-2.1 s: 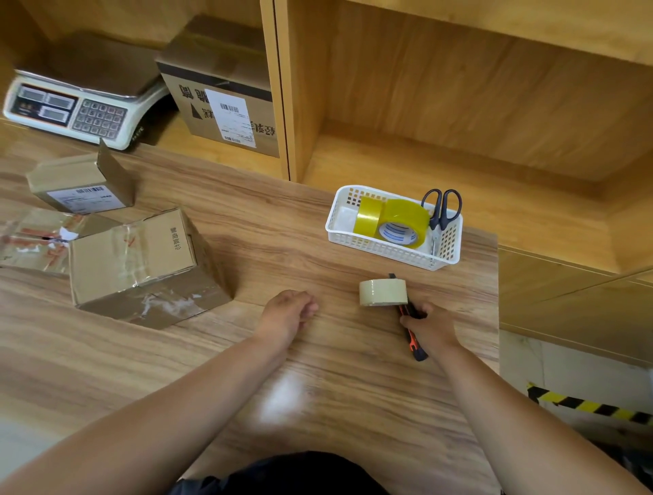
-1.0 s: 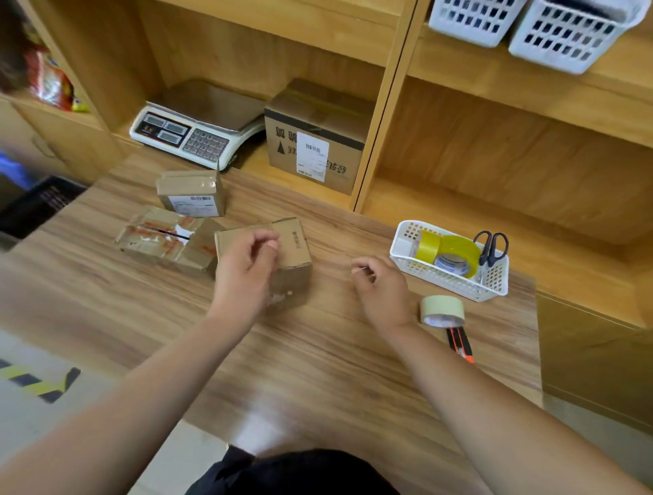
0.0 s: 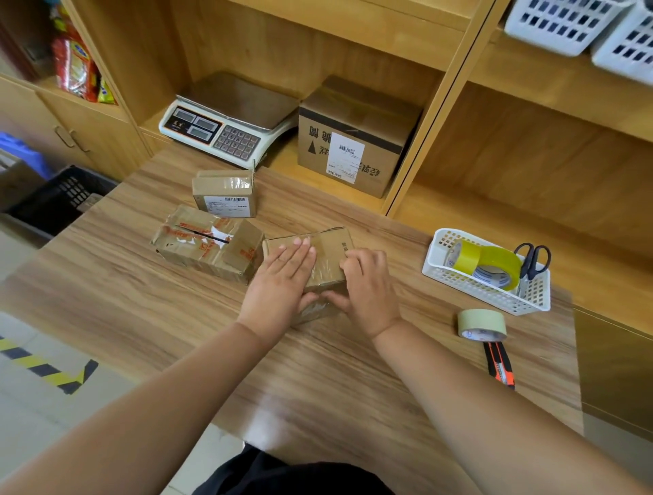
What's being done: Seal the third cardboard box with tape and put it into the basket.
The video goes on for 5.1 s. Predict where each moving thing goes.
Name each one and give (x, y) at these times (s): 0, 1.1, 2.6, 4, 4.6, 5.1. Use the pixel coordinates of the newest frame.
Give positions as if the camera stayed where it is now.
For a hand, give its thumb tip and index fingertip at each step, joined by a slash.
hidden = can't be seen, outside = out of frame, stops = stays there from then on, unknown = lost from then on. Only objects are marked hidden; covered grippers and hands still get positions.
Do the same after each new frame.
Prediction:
taped cardboard box with black line pattern: (311, 274) (312, 274) (311, 277) (343, 293) stops
left hand: (311, 294)/(301, 252) (296, 290)/(316, 274) (318, 266)/(296, 224) (338, 336)/(321, 271) (337, 318)/(324, 274) (340, 321)/(330, 250)
right hand: (323, 296)/(344, 267) (360, 281)/(326, 271) (319, 266)/(339, 210) (329, 338)/(371, 275) (338, 305)/(367, 281) (332, 317)/(366, 250)

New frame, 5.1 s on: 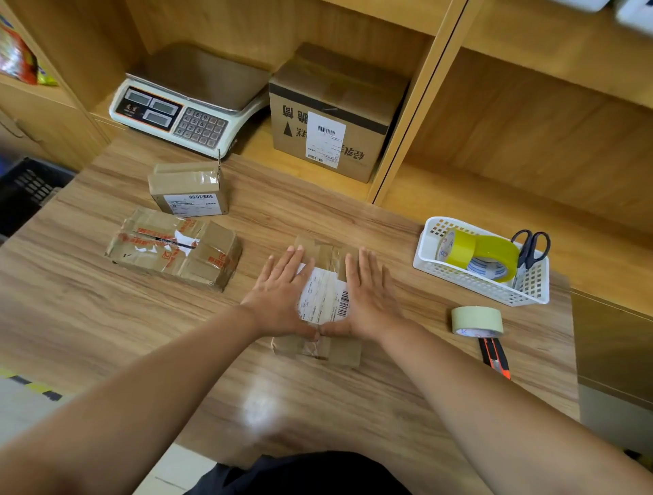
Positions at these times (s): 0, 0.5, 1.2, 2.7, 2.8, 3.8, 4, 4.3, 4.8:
taped cardboard box with black line pattern: (321, 302) (324, 297) (323, 298) (323, 300) (323, 299) (331, 301) (343, 300) (361, 286) (354, 297)
left hand: (323, 335)/(309, 253) (325, 317)/(316, 247) (328, 309)/(324, 227) (331, 241)/(322, 245) (330, 237)/(319, 244) (350, 245)/(315, 235) (356, 247)/(334, 227) (359, 273)/(338, 246) (355, 302)/(349, 236)
right hand: (314, 330)/(350, 251) (319, 310)/(350, 239) (319, 292)/(349, 238) (324, 266)/(345, 249) (324, 282)/(343, 248) (343, 245)/(358, 249) (354, 251)/(381, 241) (365, 280)/(395, 263) (352, 304)/(387, 248)

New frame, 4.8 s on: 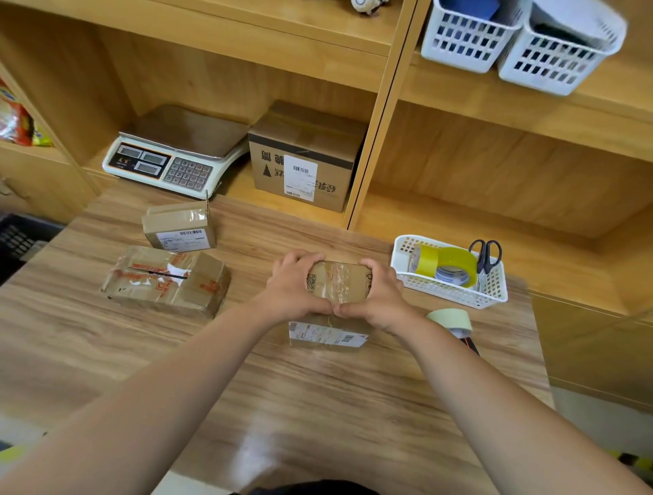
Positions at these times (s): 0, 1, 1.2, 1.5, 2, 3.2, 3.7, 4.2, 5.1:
taped cardboard box with black line pattern: (333, 303) (332, 305) (331, 305) (330, 305) (331, 306) (318, 333) stops
left hand: (334, 306)/(324, 251) (336, 260)/(322, 265) (332, 255)/(320, 267) (330, 256)/(323, 266) (340, 260)/(327, 269) (313, 370)/(295, 307) (317, 381)/(298, 315) (305, 343)/(297, 314) (324, 357)/(292, 300)
right hand: (332, 308)/(357, 259) (338, 263)/(360, 269) (338, 259)/(360, 267) (325, 299)/(346, 271) (332, 275)/(347, 274) (323, 366)/(346, 325) (309, 373)/(356, 328) (313, 372)/(362, 312) (309, 318)/(337, 276)

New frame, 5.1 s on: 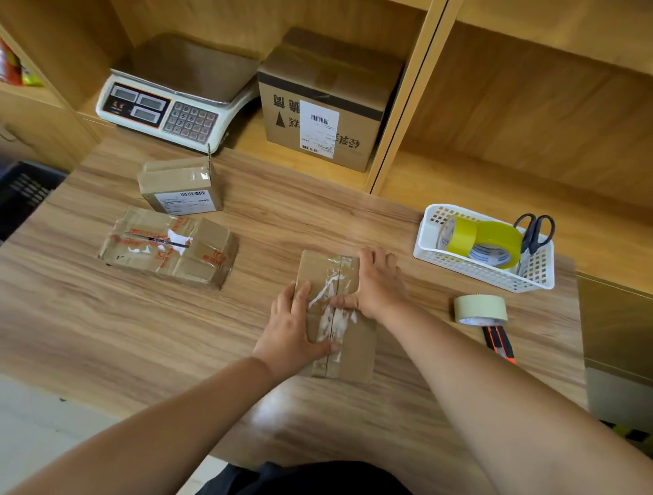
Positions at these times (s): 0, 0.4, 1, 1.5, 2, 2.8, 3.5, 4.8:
taped cardboard box with black line pattern: (335, 315) (332, 316) (329, 316) (328, 315) (326, 332) (353, 318) (350, 316) (323, 305)
left hand: (338, 345)/(305, 279) (341, 313)/(320, 238) (343, 261)/(331, 253) (332, 246)/(326, 255) (336, 273)/(307, 259) (352, 300)/(326, 271) (337, 289)/(313, 252) (306, 349)/(300, 316)
right hand: (323, 301)/(357, 253) (327, 296)/(355, 253) (346, 254)/(361, 256) (336, 281)/(359, 247) (335, 299)/(370, 270) (362, 307)/(398, 295) (367, 283)/(378, 287) (306, 343)/(315, 294)

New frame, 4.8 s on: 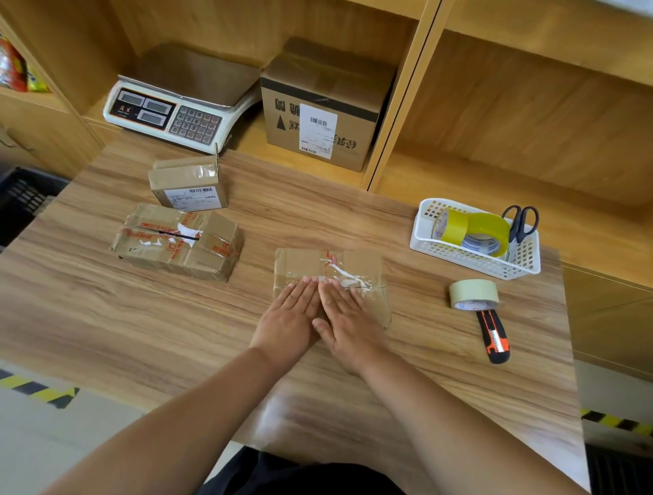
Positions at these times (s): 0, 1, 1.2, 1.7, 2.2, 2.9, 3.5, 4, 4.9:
left hand: (315, 329)/(307, 301) (292, 299)/(267, 271) (285, 297)/(271, 262) (270, 277)/(277, 294) (281, 275)/(277, 282) (334, 276)/(310, 234) (307, 263)/(275, 226) (304, 317)/(283, 281) (325, 313)/(315, 281)
right hand: (317, 318)/(322, 278) (376, 308)/(390, 278) (388, 295)/(390, 277) (404, 286)/(391, 288) (387, 288)/(390, 300) (338, 269)/(352, 244) (371, 275)/(395, 264) (368, 329)/(390, 288) (341, 323)/(345, 279)

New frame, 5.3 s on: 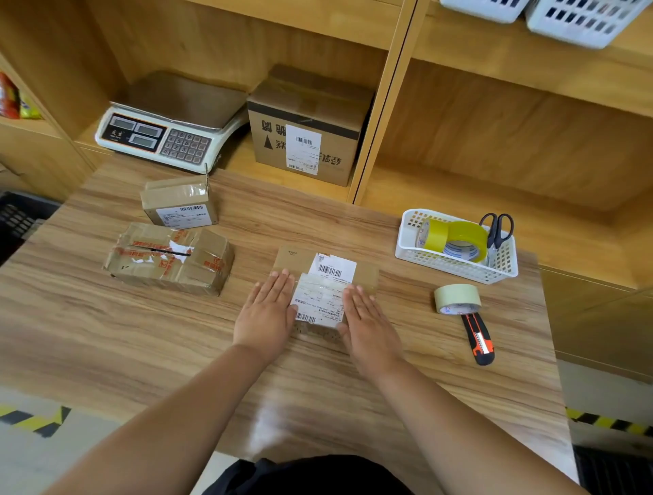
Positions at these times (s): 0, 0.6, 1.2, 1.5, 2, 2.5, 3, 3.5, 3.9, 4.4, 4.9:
taped cardboard box with black line pattern: (323, 291) (320, 290) (318, 288) (315, 290) (284, 317) (171, 391) outside outside outside outside outside
left hand: (295, 302)/(287, 276) (290, 306)/(281, 289) (288, 309)/(288, 292) (284, 302)/(268, 288) (237, 327)/(233, 300) (116, 444)/(87, 406) outside outside outside outside outside
right hand: (337, 322)/(348, 299) (360, 313)/(378, 287) (363, 306)/(361, 297) (360, 305)/(361, 318) (337, 309)/(336, 318) (239, 370)/(238, 350) (19, 430)/(22, 390) outside outside outside outside

